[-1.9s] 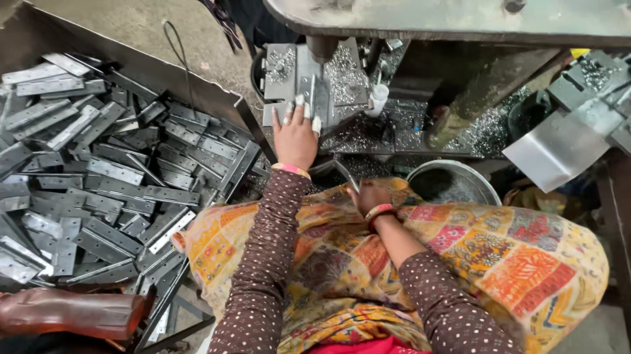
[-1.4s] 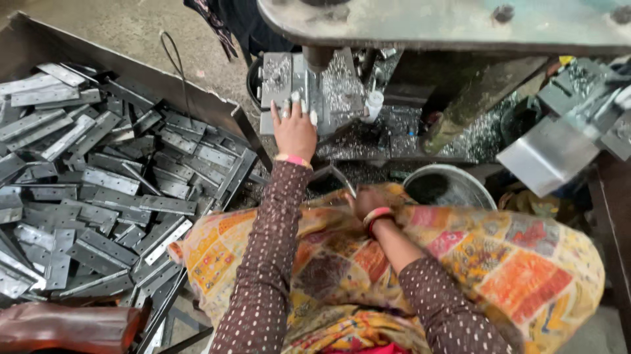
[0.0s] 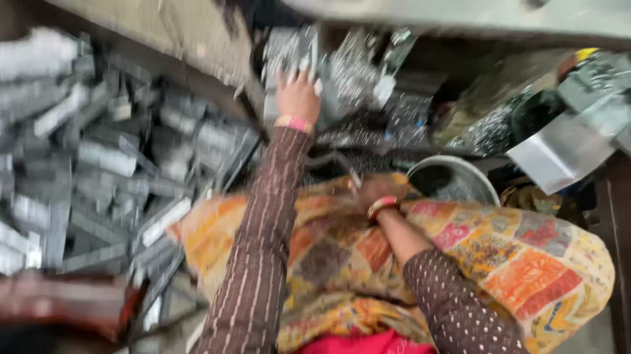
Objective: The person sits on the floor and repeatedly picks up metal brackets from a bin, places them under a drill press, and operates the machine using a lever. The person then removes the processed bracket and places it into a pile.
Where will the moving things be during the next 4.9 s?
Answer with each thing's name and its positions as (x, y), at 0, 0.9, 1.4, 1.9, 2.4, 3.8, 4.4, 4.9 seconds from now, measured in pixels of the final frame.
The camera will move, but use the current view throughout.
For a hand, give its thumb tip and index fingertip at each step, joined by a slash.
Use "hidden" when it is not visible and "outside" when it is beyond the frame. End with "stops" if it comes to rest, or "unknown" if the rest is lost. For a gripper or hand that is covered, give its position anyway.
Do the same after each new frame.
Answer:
bent metal drill press lever: (343, 162) (336, 161) (333, 155) (335, 157) (334, 154) (335, 153) (335, 153) (342, 158)
steel hinge bracket with holes: hidden hidden hidden (162, 154) (191, 154) (189, 152) (306, 104) (306, 92)
left hand: (320, 89)/(314, 85) (137, 164)/(131, 163) (135, 165)/(123, 161) (157, 162)/(138, 152) (178, 162)/(184, 147) (190, 157)/(194, 150) (305, 125)/(302, 122) (312, 114)/(304, 109)
right hand: (352, 187)/(363, 193) (356, 167)/(369, 158) (353, 165)/(365, 156) (355, 165)/(365, 155) (353, 163)/(364, 153) (351, 164)/(363, 155) (343, 165)/(358, 158) (344, 172)/(360, 170)

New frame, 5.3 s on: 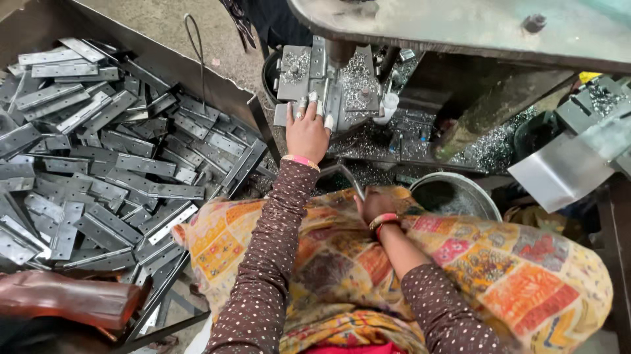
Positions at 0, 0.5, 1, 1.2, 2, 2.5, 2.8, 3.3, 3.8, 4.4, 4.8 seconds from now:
bent metal drill press lever: (347, 174) (347, 176) (351, 164) (345, 177) (348, 164) (347, 172) (346, 174) (361, 165) (355, 166) (354, 162) (346, 174)
steel hinge bracket with holes: (323, 100) (322, 83) (327, 81) (325, 81) (321, 54) (323, 71) (323, 70) (337, 122) (309, 109) (325, 99) (323, 97)
left hand: (326, 123)/(319, 118) (327, 117)/(320, 108) (329, 111)/(325, 116) (329, 112)/(324, 116) (325, 89)/(320, 92) (319, 99)/(315, 103) (320, 96)/(317, 99) (328, 142)/(326, 134) (323, 109)/(317, 95) (334, 121)/(322, 114) (326, 126)/(318, 118)
right hand: (356, 196)/(368, 195) (358, 196)/(369, 196) (356, 185)/(369, 184) (354, 198)/(364, 198) (351, 188)/(365, 198) (352, 192)/(364, 194) (351, 193)/(366, 195) (373, 152)/(383, 151) (370, 152)/(380, 152) (353, 176)/(372, 176) (352, 194)/(365, 193)

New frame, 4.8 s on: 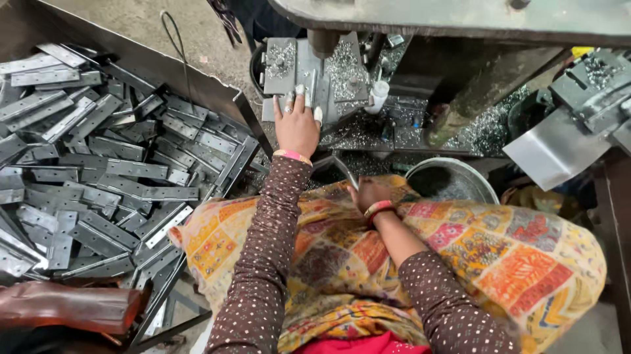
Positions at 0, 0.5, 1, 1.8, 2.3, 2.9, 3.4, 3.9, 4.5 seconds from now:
steel hinge bracket with holes: (313, 90) (311, 85) (313, 69) (312, 57) stops
steel hinge bracket with holes: hidden hidden hidden hidden hidden (126, 177) (130, 172) (130, 170) (268, 93)
left hand: (317, 119)/(308, 112) (312, 108)/(304, 100) (320, 102)/(313, 97) (314, 93)/(309, 87) (221, 116)/(219, 112) (143, 177)/(130, 168) (146, 179)/(130, 170) (141, 182)/(132, 177) (271, 108)/(273, 98)
right hand: (349, 187)/(361, 185) (348, 190)/(358, 189) (351, 179)/(361, 178) (353, 185)/(366, 184) (362, 174)/(379, 164) (357, 171)/(369, 163) (356, 169)/(367, 163) (354, 165)/(365, 159) (359, 164)/(372, 156)

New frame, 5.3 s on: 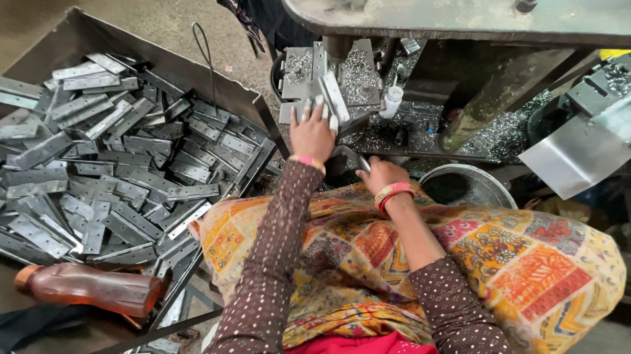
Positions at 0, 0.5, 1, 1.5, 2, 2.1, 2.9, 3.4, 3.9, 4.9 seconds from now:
bent metal drill press lever: (357, 158) (354, 161) (351, 173) (354, 160) (353, 169) (354, 164) (353, 164) (354, 169) (349, 172) (356, 160)
steel hinge bracket with holes: (332, 96) (329, 108) (325, 102) (324, 88) (324, 84) (323, 80) (326, 75) (327, 78) (322, 69) (309, 106)
left hand: (334, 128)/(325, 126) (340, 135)/(328, 131) (333, 120)/(324, 114) (325, 114)/(319, 113) (327, 107)/(319, 105) (327, 107)/(318, 105) (330, 105)/(325, 108) (328, 111)/(324, 113) (321, 96)/(319, 92) (330, 104)/(321, 106)
right hand: (358, 172)/(375, 170) (356, 176)/(373, 175) (359, 192)/(370, 193) (359, 179)/(374, 177) (353, 187)/(366, 186) (358, 184)/(372, 177) (358, 183)/(372, 181) (358, 186)/(371, 186) (354, 188)/(367, 189) (371, 149)/(383, 146)

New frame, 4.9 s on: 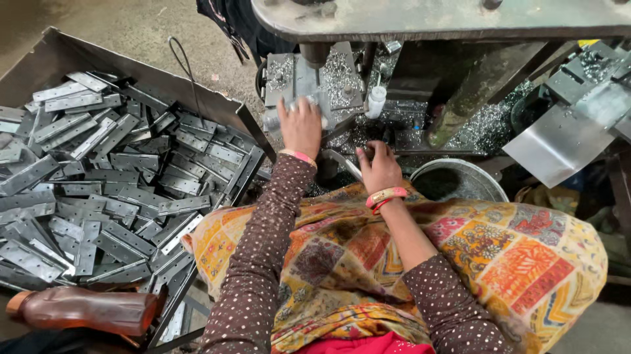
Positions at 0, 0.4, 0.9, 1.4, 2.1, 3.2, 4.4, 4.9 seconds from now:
bent metal drill press lever: (344, 162) (345, 163) (338, 169) (336, 162) (333, 159) (333, 176) (287, 180) (308, 171)
steel hinge bracket with holes: (294, 111) (299, 112) (309, 95) (309, 97) (311, 79) (302, 76) (307, 72) (307, 72)
steel hinge bracket with holes: hidden hidden hidden hidden hidden hidden (196, 207) (197, 179)
left hand: (315, 108)/(306, 111) (310, 130)/(293, 128) (313, 117)/(305, 112) (314, 126)/(310, 126) (315, 113)/(313, 115) (311, 106)/(305, 88) (195, 218)/(189, 206) (195, 188)/(196, 182)
right hand: (358, 150)/(371, 147) (356, 150)/(367, 151) (350, 193)/(360, 196) (350, 184)/(366, 183) (350, 181)/(364, 180) (354, 195)/(367, 199) (355, 171)/(368, 163) (356, 170)/(368, 165)

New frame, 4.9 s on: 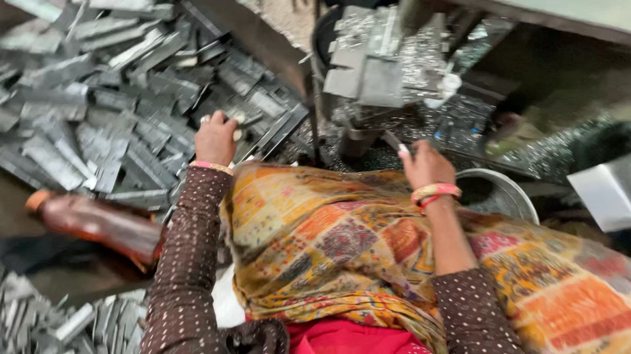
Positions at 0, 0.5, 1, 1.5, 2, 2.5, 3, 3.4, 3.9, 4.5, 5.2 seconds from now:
bent metal drill press lever: (391, 141) (437, 146) (452, 146) (484, 189) (484, 189) (484, 189) (484, 189) (484, 189) (438, 173) (416, 148) (401, 139)
steel hinge bracket with holes: (240, 122) (365, 67) (364, 72) (390, 121) (410, 137) (410, 138) (399, 143) (389, 142) (367, 91) (373, 72) (374, 59)
left hand: (235, 131)/(238, 125) (354, 87)/(357, 76) (348, 98)/(349, 87) (362, 132)/(365, 119) (385, 157)/(384, 141) (396, 165)/(384, 138) (386, 154)/(383, 136) (370, 147)/(369, 129) (357, 125)/(331, 102) (366, 97)/(361, 91) (373, 87)/(364, 84)
right hand: (404, 152)/(418, 150) (399, 153)/(415, 151) (399, 152)/(415, 151) (403, 138)/(406, 130) (417, 142)/(410, 128) (415, 144)/(409, 132) (408, 146)/(407, 136) (409, 143)/(399, 132) (404, 139)/(402, 131) (385, 166)/(401, 166) (388, 164)/(402, 163)

